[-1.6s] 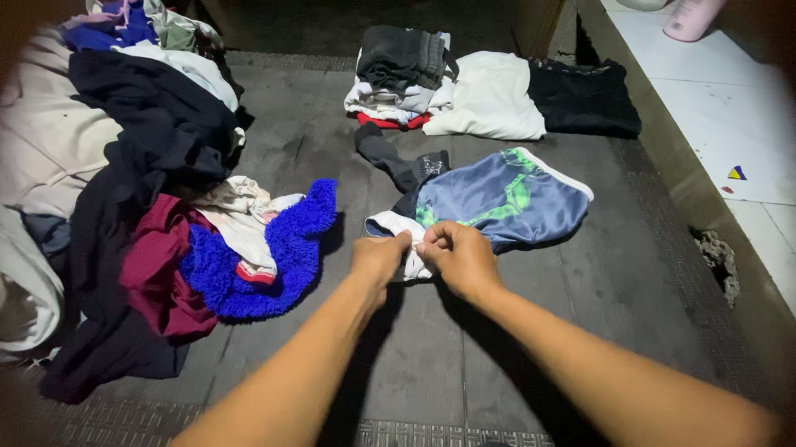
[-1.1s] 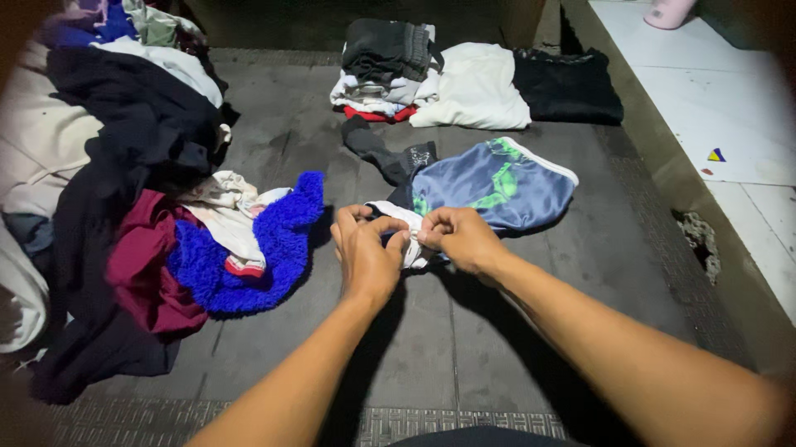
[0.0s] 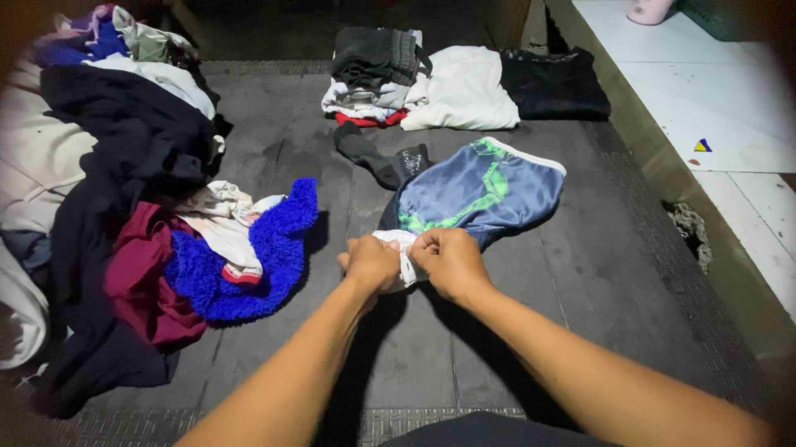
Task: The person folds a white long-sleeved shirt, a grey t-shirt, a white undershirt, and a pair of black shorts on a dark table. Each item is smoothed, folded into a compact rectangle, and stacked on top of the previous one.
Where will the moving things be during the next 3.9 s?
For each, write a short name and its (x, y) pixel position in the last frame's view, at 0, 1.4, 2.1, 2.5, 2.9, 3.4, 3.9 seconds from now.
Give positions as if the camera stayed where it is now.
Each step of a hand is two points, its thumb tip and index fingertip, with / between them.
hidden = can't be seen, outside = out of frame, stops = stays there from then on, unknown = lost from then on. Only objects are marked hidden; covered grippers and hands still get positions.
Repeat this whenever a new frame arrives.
left hand: (396, 246)/(382, 250) (395, 242)/(388, 232) (392, 219)/(383, 229) (404, 204)/(411, 205) (394, 243)/(394, 230) (405, 275)/(401, 262) (413, 286)/(408, 272)
right hand: (413, 251)/(417, 256) (422, 240)/(416, 246) (450, 230)/(454, 212) (431, 239)/(449, 205) (431, 252)/(426, 245) (423, 264)/(416, 260) (437, 264)/(428, 258)

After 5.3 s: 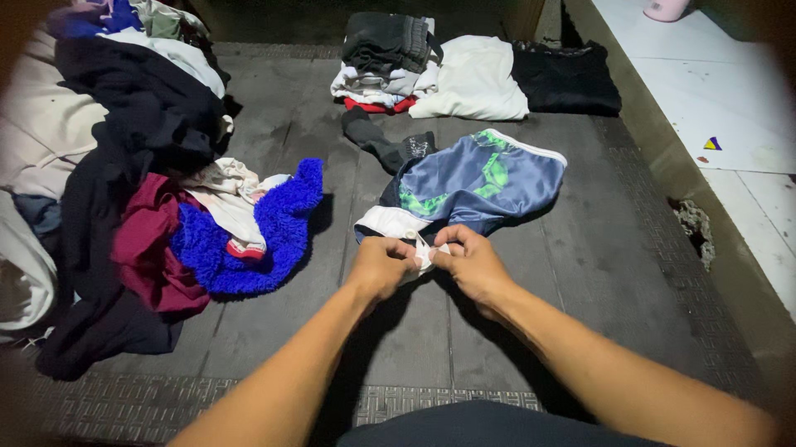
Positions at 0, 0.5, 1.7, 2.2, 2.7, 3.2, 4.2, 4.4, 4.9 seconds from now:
blue shorts with green print and white waistband: (468, 187) (469, 187) (471, 192) (472, 187) (473, 177) (456, 199) (454, 230) (455, 249) (448, 167)
left hand: (419, 262)/(417, 262) (412, 257)/(412, 263) (429, 272)/(426, 260) (420, 252)/(414, 260) (405, 246)/(374, 239) (427, 264)/(407, 265) (363, 189)/(385, 210) (377, 219)/(395, 242) (375, 148)/(366, 120)
right hand: (431, 256)/(433, 246) (422, 264)/(431, 265) (421, 249)/(425, 265) (429, 248)/(428, 255) (432, 194)/(419, 169) (503, 220)/(487, 196) (541, 168)/(529, 200) (526, 179)/(532, 205) (566, 88)/(585, 70)

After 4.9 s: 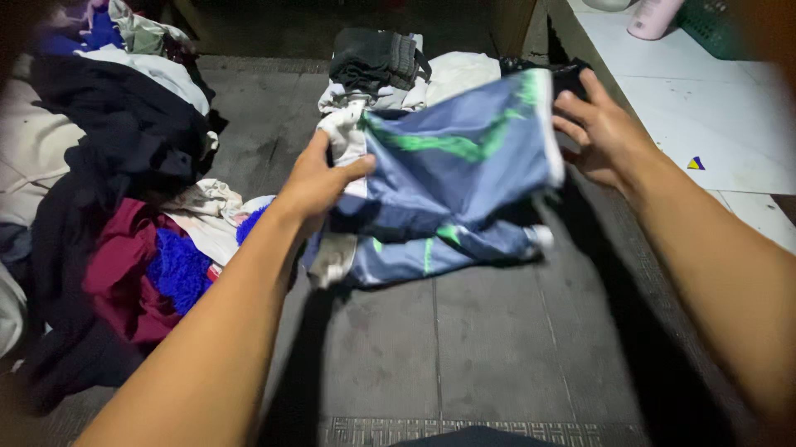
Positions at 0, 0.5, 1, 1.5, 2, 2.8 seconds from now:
blue shorts with green print and white waistband: (442, 186) (414, 206) (461, 246) (466, 254) (476, 277) (462, 280)
left hand: (368, 167)/(359, 138) (364, 268)/(326, 252) (385, 287)/(392, 280) (391, 329)/(395, 325) (425, 282)/(373, 278) (383, 256)/(361, 231)
right hand: (559, 109)/(577, 91) (492, 241)/(501, 231) (580, 225)/(574, 219) (611, 280)/(610, 240) (599, 331)/(584, 304) (508, 188)/(503, 181)

